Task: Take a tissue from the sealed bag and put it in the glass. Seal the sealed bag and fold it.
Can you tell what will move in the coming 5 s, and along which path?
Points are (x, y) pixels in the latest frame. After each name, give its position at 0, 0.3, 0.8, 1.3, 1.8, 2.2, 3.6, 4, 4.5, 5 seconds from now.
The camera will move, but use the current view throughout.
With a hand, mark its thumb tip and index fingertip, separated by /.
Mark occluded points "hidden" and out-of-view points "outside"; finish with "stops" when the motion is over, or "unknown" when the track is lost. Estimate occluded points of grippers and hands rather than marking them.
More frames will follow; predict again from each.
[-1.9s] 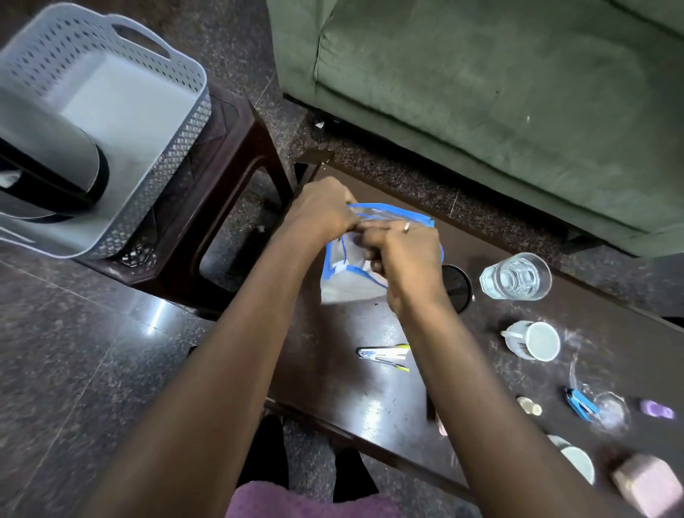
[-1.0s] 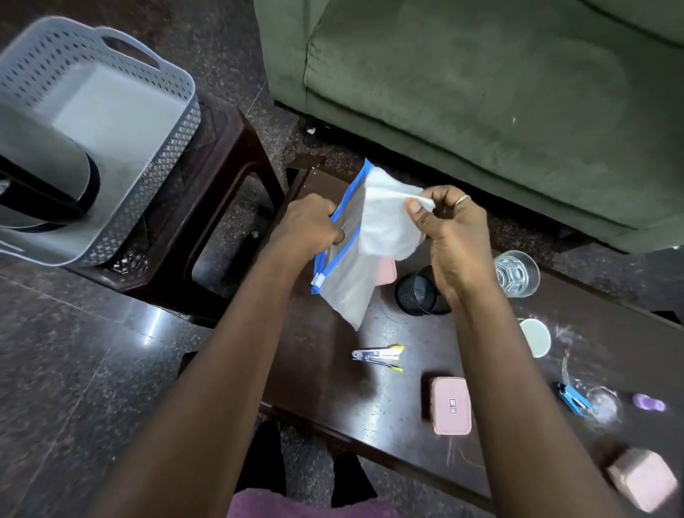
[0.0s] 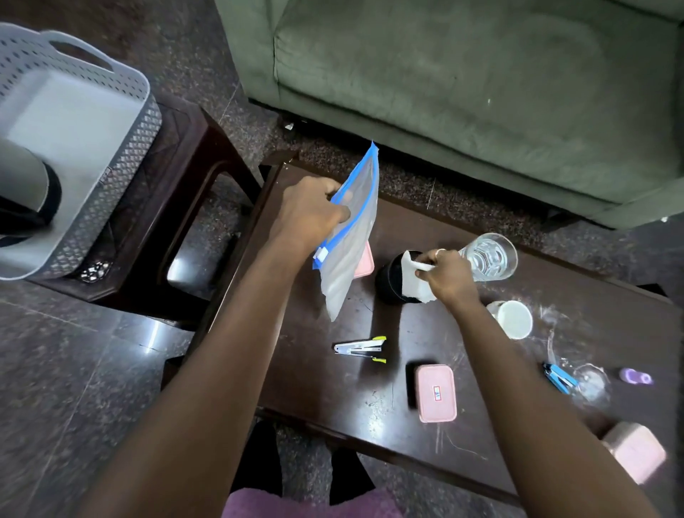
clear zip bag with blue seal: (348, 235) (352, 237) (355, 237) (356, 239) (340, 253) (328, 242) (323, 251) (316, 261) (315, 244) (310, 243)
folded white tissue: (417, 277) (410, 279) (399, 280) (402, 280) (408, 276) stops
left hand: (344, 209)/(352, 195) (348, 211)/(357, 194) (352, 216)/(362, 201) (357, 218)/(369, 202) (349, 228)/(356, 228) (274, 197)/(278, 189) (254, 215)/(267, 207) (265, 211)/(272, 204) (235, 213)/(246, 201) (236, 198)/(248, 200)
right hand: (419, 272)/(415, 262) (425, 269)/(419, 269) (407, 273)/(406, 274) (428, 261)/(423, 252) (363, 214)/(366, 186) (367, 202)/(378, 198) (369, 215)/(372, 204) (286, 206)/(282, 198) (357, 210)/(355, 203) (356, 244)/(362, 223)

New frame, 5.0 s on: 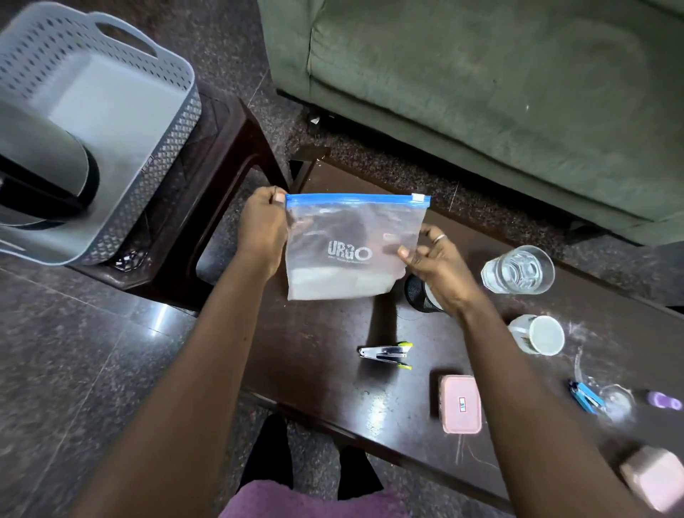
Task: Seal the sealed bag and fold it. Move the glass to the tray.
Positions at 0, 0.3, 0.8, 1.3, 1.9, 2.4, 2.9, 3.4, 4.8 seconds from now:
clear zip bag with blue seal: (351, 246) (356, 263) (344, 268) (332, 238) (335, 199) (328, 212) (319, 212) stops
folded white tissue: (441, 284) (441, 284) (441, 284) (441, 284) (441, 284) (441, 284) (441, 284) (569, 301) (558, 279)
black mesh cup: (421, 295) (421, 295) (421, 295) (421, 295) (421, 295) (421, 295) (473, 263) outside (598, 286)
left hand: (278, 195)/(291, 199) (302, 216)/(313, 234) (308, 244)/(301, 213) (280, 197)/(278, 205) (318, 186)/(288, 168) (329, 221)/(294, 190) (410, 241)/(397, 206) (514, 264)/(500, 220) (534, 288)/(537, 237)
right hand: (397, 251)/(406, 229) (398, 245)/(419, 231) (385, 274)/(391, 251) (387, 216)/(391, 215) (370, 203)/(380, 172) (369, 215)/(373, 200) (409, 296)/(438, 261) (548, 327)/(578, 272) (536, 293)/(579, 258)

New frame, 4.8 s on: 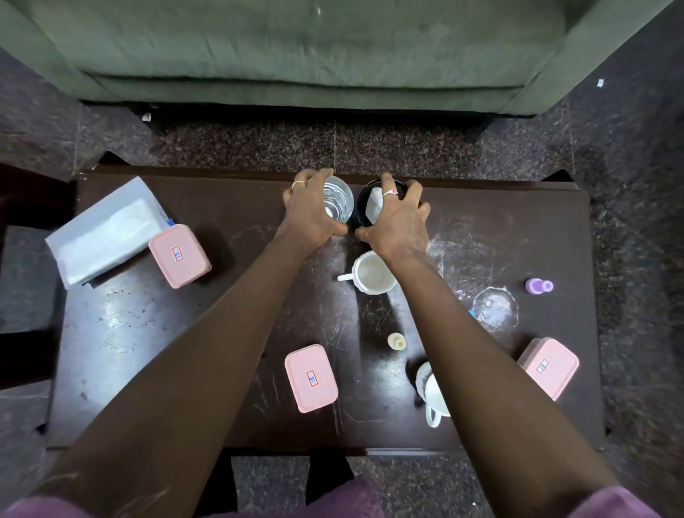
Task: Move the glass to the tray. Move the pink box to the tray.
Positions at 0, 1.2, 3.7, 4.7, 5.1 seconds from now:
clear glass of water: (335, 200) (322, 207) stops
white mug: (373, 273) (379, 269) outside hidden hidden
white mug: (433, 390) (438, 382) outside hidden hidden
pink lidded box: (311, 377) (311, 377) (311, 377) (311, 377) (305, 365)
left hand: (344, 227)/(329, 168) (398, 291)/(364, 242) outside (215, 294)/(210, 256) (233, 281)/(204, 252)
right hand: (356, 230)/(386, 172) (407, 388)/(434, 357) outside (252, 309)/(265, 287) (277, 381)/(318, 332)

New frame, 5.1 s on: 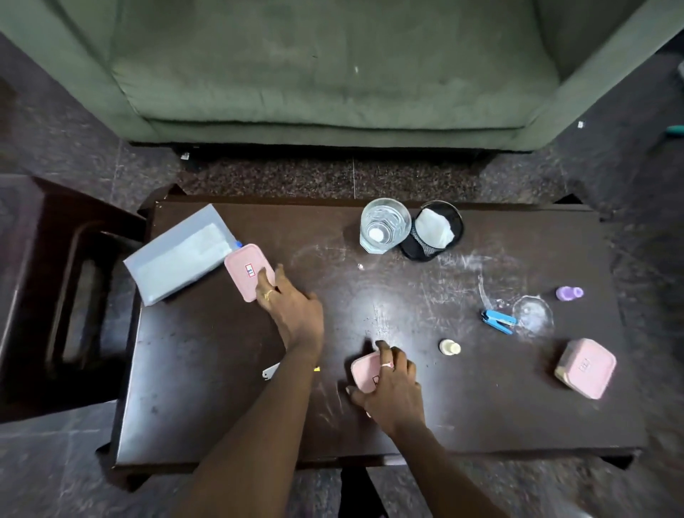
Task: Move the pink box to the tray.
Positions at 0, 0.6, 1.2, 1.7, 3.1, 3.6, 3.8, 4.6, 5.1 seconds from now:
pink lidded box: (249, 271) (246, 255) outside outside hidden hidden hidden hidden outside
pink lidded box: (368, 372) (337, 332) outside outside hidden hidden hidden hidden outside
pink lidded box: (587, 368) (587, 368) (587, 368) (587, 368) (587, 368) (587, 368) (591, 361) (470, 323) (205, 263)
left hand: (303, 293)/(277, 267) (270, 268)/(220, 242) outside outside (290, 291)/(298, 263) (509, 328)/(524, 311) (538, 340)/(553, 326) (460, 305)/(456, 295) (173, 258)/(183, 258)
right hand: (346, 386)/(378, 341) (322, 352)/(336, 301) outside outside (315, 299)/(320, 295) (526, 348)/(546, 336) (550, 357)/(589, 355) (456, 336)/(482, 310) (206, 288)/(228, 243)

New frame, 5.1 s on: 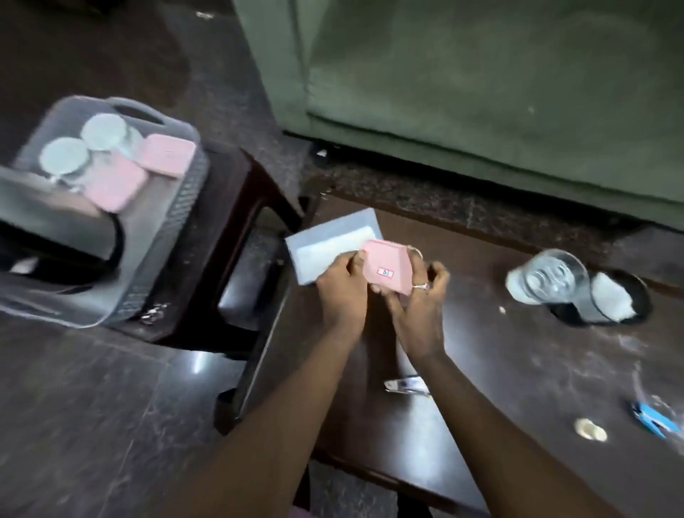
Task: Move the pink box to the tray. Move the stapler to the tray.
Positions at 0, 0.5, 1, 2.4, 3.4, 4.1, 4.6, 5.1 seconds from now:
pink lidded box: (387, 267) (131, 182) (141, 201) hidden (149, 204) stops
silver and yellow stapler: (408, 387) hidden hidden (460, 379) (260, 266) (117, 249) (119, 252) (119, 260)
small blue stapler: (654, 420) hidden hidden (637, 407) (293, 269) (121, 248) (122, 263) (129, 262)
left hand: (358, 253)/(358, 254) (114, 201)/(134, 213) (142, 213)/(149, 216) (465, 403)/(459, 372) (268, 263)/(258, 266) (114, 265)/(115, 261) (120, 265)/(124, 253) (333, 288)/(340, 263)
right hand: (376, 288)/(405, 253) (152, 176)/(150, 149) (162, 190)/(166, 185) (642, 428)/(657, 410) (306, 278)/(295, 251) (139, 248)/(125, 243) (137, 252)/(137, 246) (344, 292)/(347, 277)

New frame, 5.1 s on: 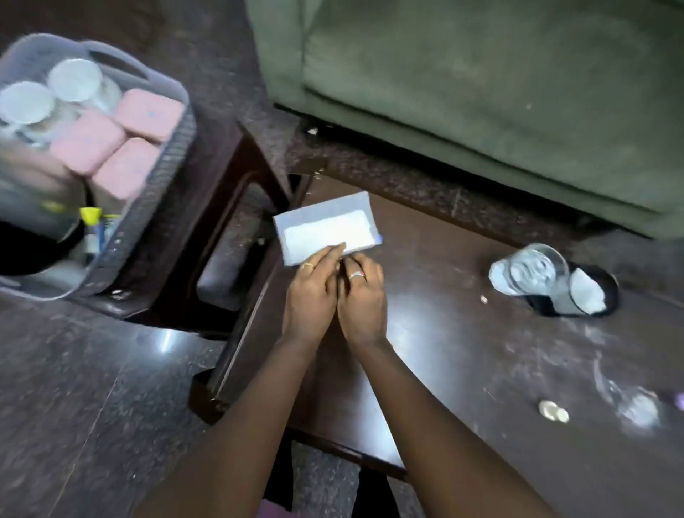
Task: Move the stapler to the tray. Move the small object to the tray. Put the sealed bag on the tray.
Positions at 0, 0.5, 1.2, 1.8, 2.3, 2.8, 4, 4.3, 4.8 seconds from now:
small cream bottle: (554, 411) (555, 414) (558, 417) (526, 374) (366, 285) (85, 211) (82, 250) stops
small purple bottle: (679, 401) (679, 401) (680, 405) (567, 374) (395, 287) (127, 192) (126, 211) stops
left hand: (330, 271)/(339, 246) (558, 369)/(561, 360) (567, 429)/(573, 398) (540, 391)/(526, 372) (373, 292)/(369, 277) (92, 207)/(83, 211) (275, 237)/(265, 227) (298, 237)/(272, 232) (274, 217)/(272, 224)
right hand: (341, 276)/(345, 261) (561, 373)/(561, 366) outside (586, 386)/(588, 376) (401, 298)/(399, 284) (120, 197)/(126, 184) (333, 229)/(341, 223) (348, 233)/(375, 217) (359, 222)/(373, 220)

